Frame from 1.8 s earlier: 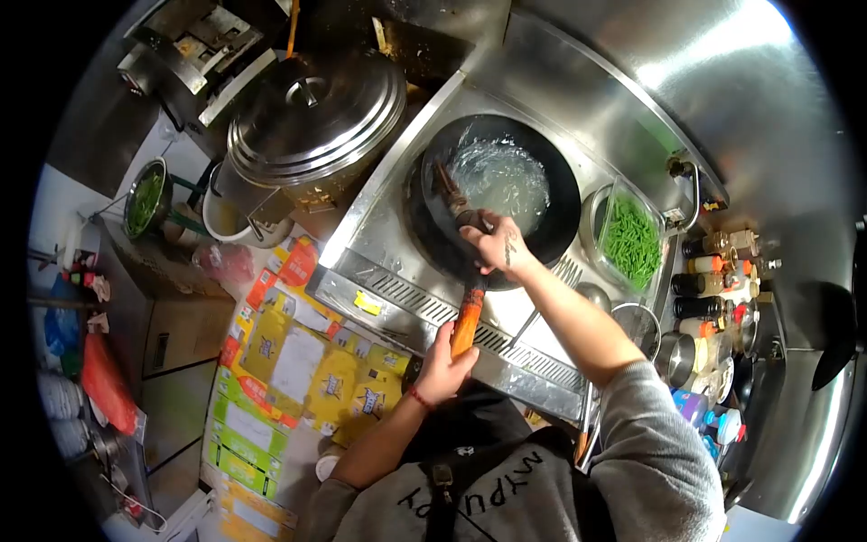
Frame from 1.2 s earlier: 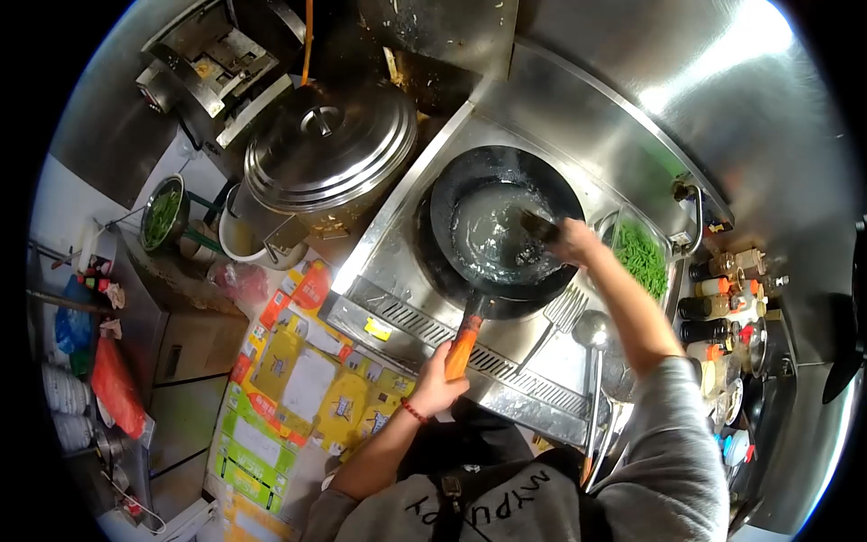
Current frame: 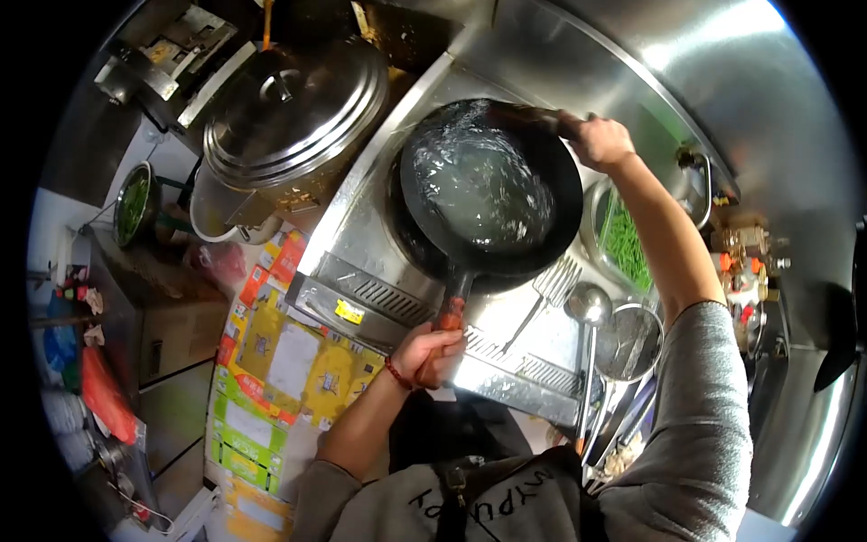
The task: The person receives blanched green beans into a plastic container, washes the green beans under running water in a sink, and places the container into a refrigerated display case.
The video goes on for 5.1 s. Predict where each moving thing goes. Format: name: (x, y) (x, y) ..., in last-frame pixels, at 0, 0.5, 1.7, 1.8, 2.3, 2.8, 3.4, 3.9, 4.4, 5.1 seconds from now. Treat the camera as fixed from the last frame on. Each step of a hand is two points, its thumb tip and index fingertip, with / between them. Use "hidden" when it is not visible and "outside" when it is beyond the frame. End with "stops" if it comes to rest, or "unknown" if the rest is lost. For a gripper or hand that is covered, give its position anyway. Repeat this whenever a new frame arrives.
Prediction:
black wok with wooden handle: (490, 190) (497, 195) (551, 212) (550, 212) (510, 190) (486, 185) stops
bamboo wok brush: (531, 119) (602, 259) (548, 334) (556, 340) (560, 346) stops
clear plastic container of green beans: (622, 240) (622, 240) (622, 240) (622, 240) (622, 240) (623, 231) (625, 234) (619, 235) (626, 241) (620, 279)
left hand: (455, 340)/(462, 328) (487, 383)/(482, 374) (468, 395)/(469, 378) (468, 397)/(469, 380) (473, 390)/(474, 367) (489, 336)/(480, 304) (620, 272)/(614, 272) (604, 269)/(606, 266) (614, 285)/(617, 269) (589, 333)/(595, 316)
right hand: (582, 146)/(569, 121) (622, 306)/(631, 275) (554, 386)/(569, 366) (558, 387)/(575, 370) (597, 374)/(605, 362) (661, 265)/(661, 268) (641, 316)/(641, 313) (653, 292)/(656, 289) (658, 309)/(664, 307) (657, 317)/(661, 313)

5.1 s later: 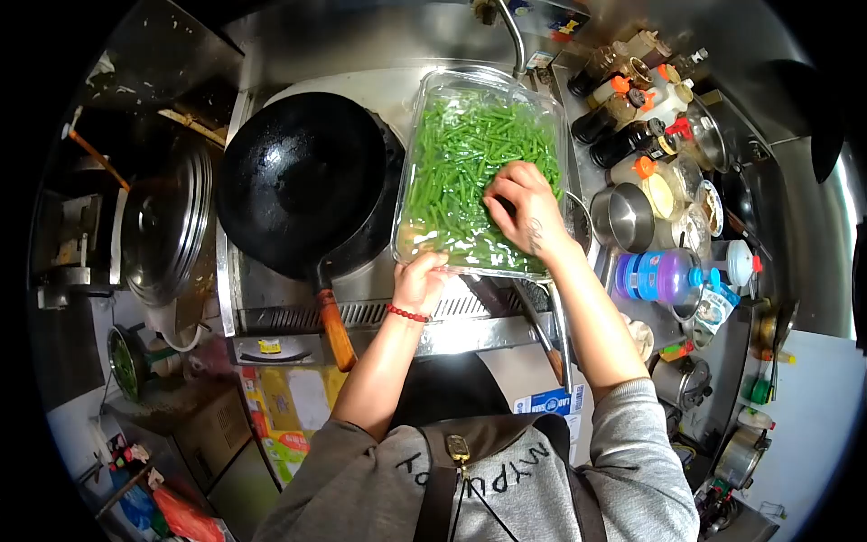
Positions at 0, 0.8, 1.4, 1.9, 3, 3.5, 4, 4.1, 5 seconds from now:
clear plastic container of green beans: (480, 173) (482, 207) (482, 213) (471, 221) (450, 222) (452, 240) (452, 251) (453, 253) (477, 225)
long-handled wire mesh strainer: (574, 224) (574, 224) (574, 224) (574, 224) (554, 235) (559, 226) (530, 196) (529, 197) (547, 218)
left hand: (438, 255)/(441, 233) (431, 290)/(434, 268) (425, 297)/(431, 270) (410, 304)/(416, 297) (381, 315)/(389, 276) (378, 335)/(381, 283) (380, 330)/(386, 292) (380, 324)/(384, 293) (398, 265)/(409, 244)
right hand: (497, 196)/(497, 189) (521, 236)/(514, 212) (523, 221)/(523, 211) (534, 217)/(530, 199) (549, 346)/(570, 330) (553, 342)/(561, 333) (513, 348)/(515, 333) (509, 346)/(511, 332) (519, 337)/(521, 334)

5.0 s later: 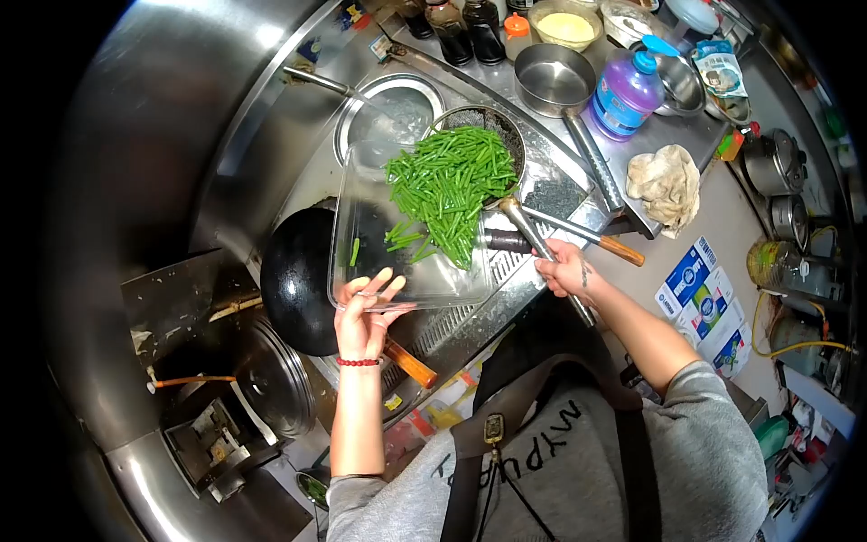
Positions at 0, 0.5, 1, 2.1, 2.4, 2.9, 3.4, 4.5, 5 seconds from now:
clear plastic container of green beans: (417, 217) (395, 207) (379, 204) (354, 255) (381, 210) (391, 167) (382, 145) (381, 136) (377, 139)
long-handled wire mesh strainer: (474, 153) (481, 154) (480, 158) (453, 87) (382, 128) (433, 52) (507, 84) (510, 152) (486, 162)
left hand: (370, 299)/(366, 281) (330, 286)/(332, 262) (305, 260)/(313, 243) (364, 342)/(354, 320) (391, 289)/(381, 277) (408, 241)/(397, 226) (401, 206)/(389, 198) (401, 186)/(388, 186) (401, 188)/(388, 185)
right hand: (536, 264)/(537, 259) (538, 261)/(540, 257) (538, 266)/(539, 260) (540, 241)/(537, 226) (541, 245)/(534, 213) (529, 218)/(528, 187) (587, 217)/(591, 188) (564, 225)/(559, 200) (379, 149)/(370, 150)

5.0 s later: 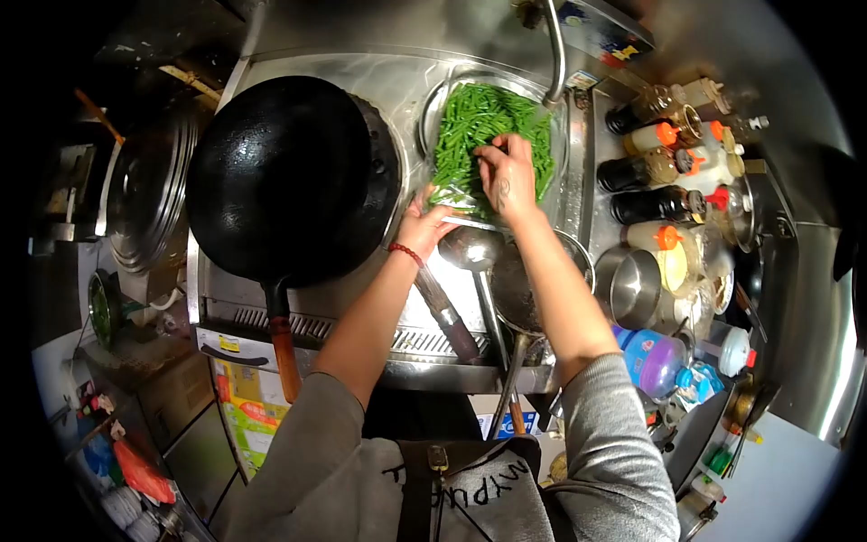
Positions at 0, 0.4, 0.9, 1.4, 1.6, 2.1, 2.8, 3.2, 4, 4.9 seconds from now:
right hand: (488, 165)/(482, 154) (495, 149)/(487, 142) (485, 159)/(485, 154) (475, 233)/(475, 222) (508, 164)/(520, 139) (459, 163)/(457, 131) (496, 155)/(504, 117) (535, 145)/(534, 132) (458, 189)/(454, 153) (483, 116)/(487, 109)

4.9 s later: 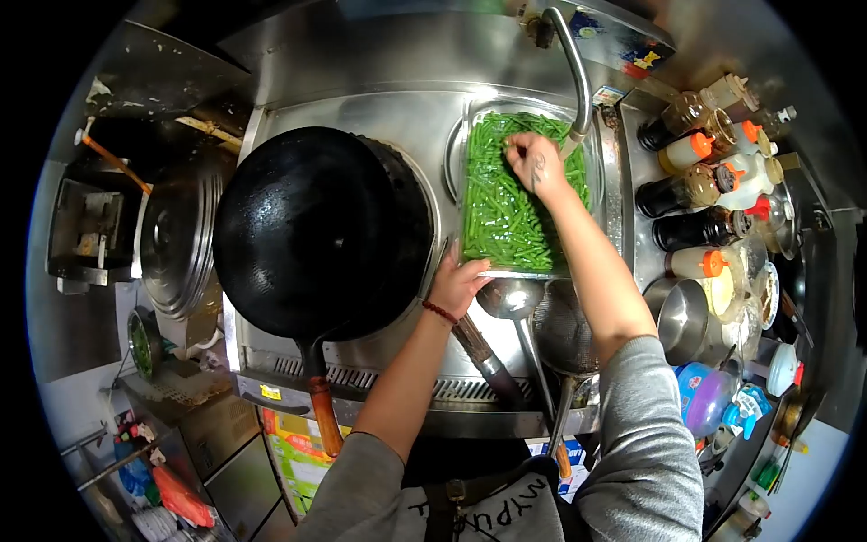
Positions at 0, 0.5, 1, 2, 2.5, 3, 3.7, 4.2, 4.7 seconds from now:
clear plastic container of green beans: (523, 190) (525, 189) (530, 189) (525, 219) (509, 329) (426, 427) (412, 417) (406, 411) (412, 402)
left hand: (485, 264)/(484, 233) (486, 264)/(482, 232) (485, 263)/(483, 230) (476, 307)/(477, 293) (443, 392)/(439, 400) (357, 488)/(370, 452) (340, 487)/(340, 447) stops
right hand: (509, 153)/(512, 144) (493, 202)/(501, 165) (518, 232)/(510, 199) (580, 275)/(591, 290) (605, 343)/(641, 320) (522, 369)/(545, 352) (480, 353)/(516, 325) (470, 338)/(497, 313) (480, 324)/(501, 305)

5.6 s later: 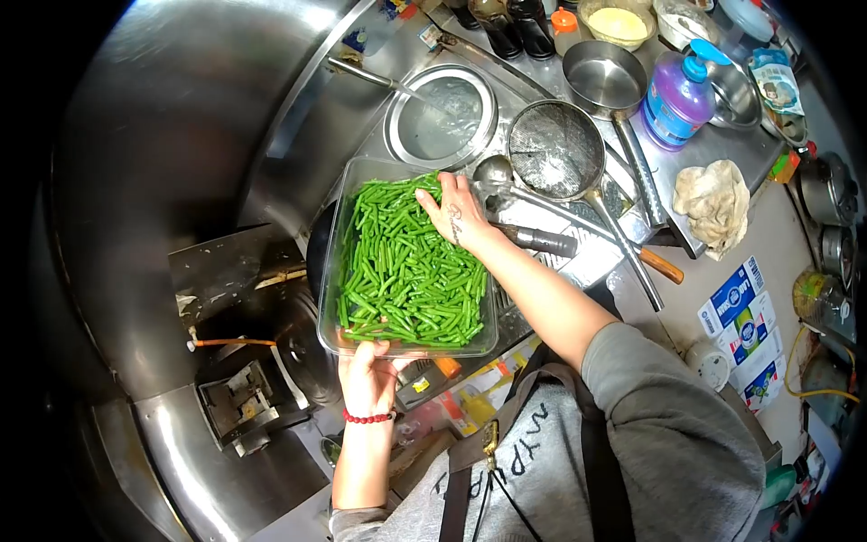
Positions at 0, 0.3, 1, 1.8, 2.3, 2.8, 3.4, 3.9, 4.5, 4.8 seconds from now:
clear plastic container of green beans: (410, 257) (407, 255) (414, 254) (376, 307) (361, 398) (373, 296) (801, 288) (844, 327) hidden hidden
left hand: (383, 347)/(361, 311) (381, 345)/(362, 312) (384, 342)/(370, 313) (396, 404)/(386, 373) (396, 477)/(380, 456) (380, 400)/(369, 363) (663, 388)/(695, 366) (818, 367)/(825, 321) unknown

